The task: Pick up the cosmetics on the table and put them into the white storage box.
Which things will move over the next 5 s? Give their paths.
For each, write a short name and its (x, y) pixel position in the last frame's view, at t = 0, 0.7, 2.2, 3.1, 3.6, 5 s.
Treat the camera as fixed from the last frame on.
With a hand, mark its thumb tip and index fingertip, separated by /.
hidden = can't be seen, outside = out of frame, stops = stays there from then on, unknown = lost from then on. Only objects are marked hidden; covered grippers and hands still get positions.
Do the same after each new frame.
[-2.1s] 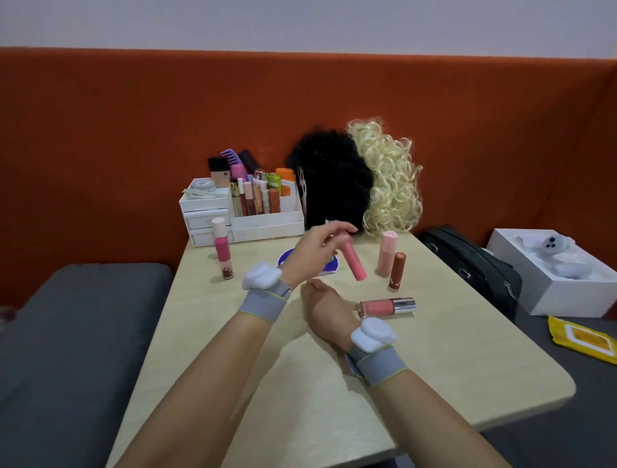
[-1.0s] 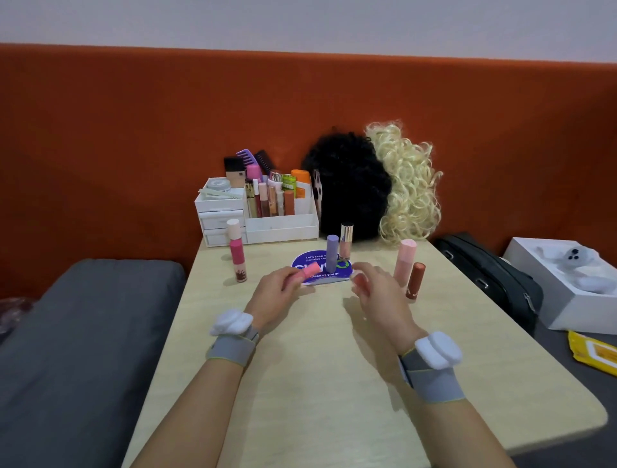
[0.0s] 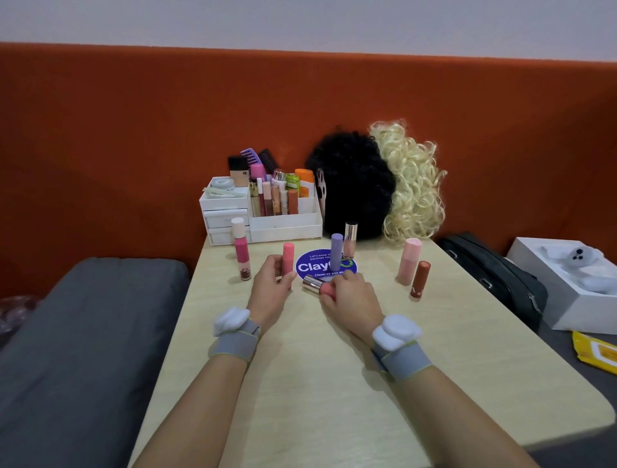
coral pink lip tube: (288, 262) (286, 259) (296, 267) (289, 261) (290, 249) (302, 195)
coral lip gloss with metallic cap: (321, 287) (319, 258) (324, 270) stops
pale pink tube: (409, 262) (409, 262) (409, 262) (403, 270) (394, 232) (310, 198)
left hand: (293, 269)/(289, 258) (288, 260)/(292, 254) (299, 273)/(300, 259) (294, 262)/(291, 254) (294, 250)/(282, 222) (298, 186)/(304, 177)
right hand: (326, 289)/(335, 286) (319, 263)/(333, 235) (353, 269)/(344, 260) (411, 248)/(405, 257) (395, 222)/(400, 225) (311, 180)/(308, 182)

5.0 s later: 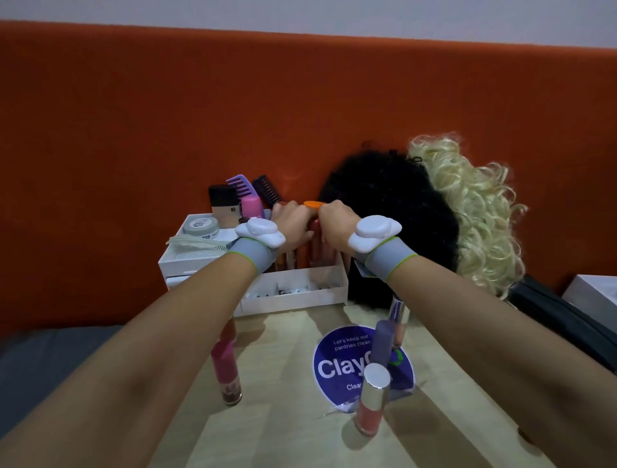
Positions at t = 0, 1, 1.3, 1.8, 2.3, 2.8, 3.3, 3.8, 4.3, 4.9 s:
coral lip gloss with metallic cap: (372, 399) (372, 399) (372, 399) (372, 399) (372, 399) (372, 399) (372, 401) (324, 360) (320, 358) (296, 346)
nude lip gloss with metallic cap: (397, 321) (397, 321) (397, 321) (397, 321) (397, 321) (397, 321) (398, 320) (408, 316) (418, 313) (368, 328)
left hand: (310, 228)/(317, 214) (311, 236)/(313, 216) (293, 219)/(296, 194) (300, 270)/(308, 245) (331, 390)/(317, 354) (326, 390)/(324, 361) (385, 418)/(357, 359) (330, 372)/(324, 344) (323, 367)/(317, 341) (295, 355)/(295, 331)
right hand: (330, 221)/(324, 222) (324, 226)/(324, 235) (354, 199)/(341, 197) (409, 253)/(395, 244) (421, 355)/(421, 323) (410, 357)/(412, 326) (393, 349)/(403, 319) (398, 329)/(404, 312) (417, 317)/(410, 307) (364, 349)/(384, 293)

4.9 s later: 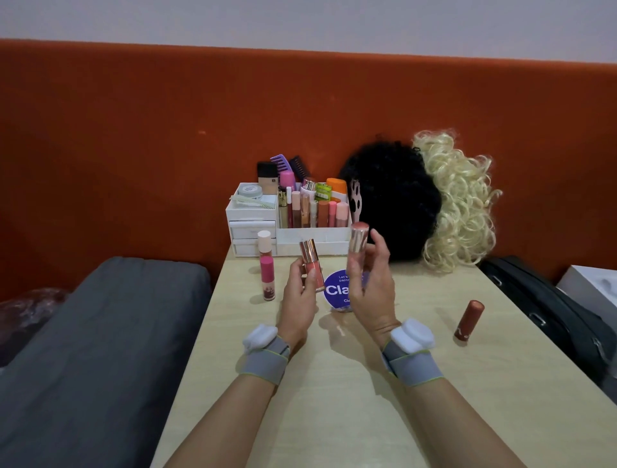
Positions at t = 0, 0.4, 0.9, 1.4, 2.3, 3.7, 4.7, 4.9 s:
coral lip gloss with metallic cap: (312, 265) (312, 265) (296, 195) (289, 202) (284, 212) stops
nude lip gloss with metallic cap: (357, 245) (346, 263) (345, 203) (324, 202) (300, 209) (295, 216) stops
left hand: (311, 267)/(313, 255) (316, 272)/(301, 245) (306, 200)/(291, 170) (292, 200)/(286, 183) (282, 201)/(284, 191) (278, 187)/(285, 186) (261, 244)/(270, 229) (255, 243)/(264, 232)
right hand: (353, 256)/(370, 227) (340, 270)/(349, 240) (339, 209)/(349, 185) (317, 208)/(334, 189) (300, 213)/(305, 196) (311, 208)/(314, 202) (347, 244)/(359, 229) (287, 250)/(290, 230)

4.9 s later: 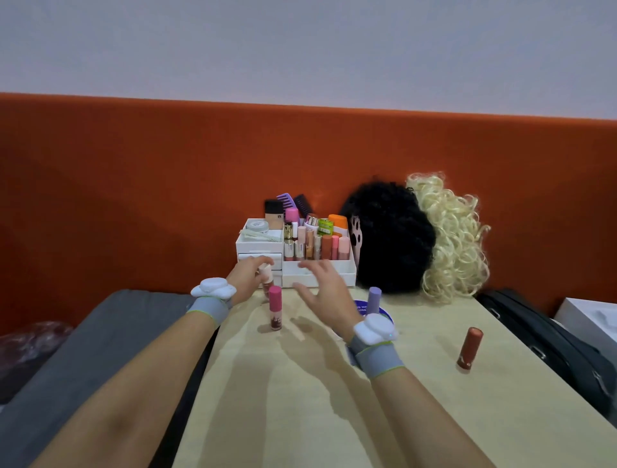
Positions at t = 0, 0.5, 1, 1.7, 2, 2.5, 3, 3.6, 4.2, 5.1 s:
lip gloss with white cap: (267, 278) (285, 247) (312, 241) (311, 249) (312, 250) (312, 249) (315, 253) (315, 253) hidden hidden
lip gloss with magenta cap: (276, 308) (309, 268) (326, 243) (324, 246) (324, 246) (321, 250) (321, 250) (321, 250) hidden hidden
lavender tube: (373, 303) (373, 303) (373, 303) (373, 303) (373, 303) (373, 303) (373, 303) (368, 311) (327, 249) hidden
brown lipstick: (469, 348) (469, 348) (469, 348) (469, 348) (469, 348) (469, 348) (469, 348) (459, 352) (369, 266) hidden
left hand: (262, 276)/(270, 265) (279, 244)/(285, 230) (310, 229)/(315, 222) (309, 241)/(308, 237) (311, 242)/(308, 238) (317, 233)/(318, 220) (374, 277)/(373, 258) (363, 312)/(372, 296) (325, 246)/(323, 234) (329, 253)/(330, 242)
right hand: (294, 282)/(297, 263) (303, 267)/(306, 252) (328, 236)/(329, 229) (326, 249)/(324, 244) (325, 251)/(325, 243) (346, 228)/(344, 217) (406, 266)/(407, 267) (462, 350)/(455, 345) (375, 261)/(370, 256) (343, 246)/(344, 239)

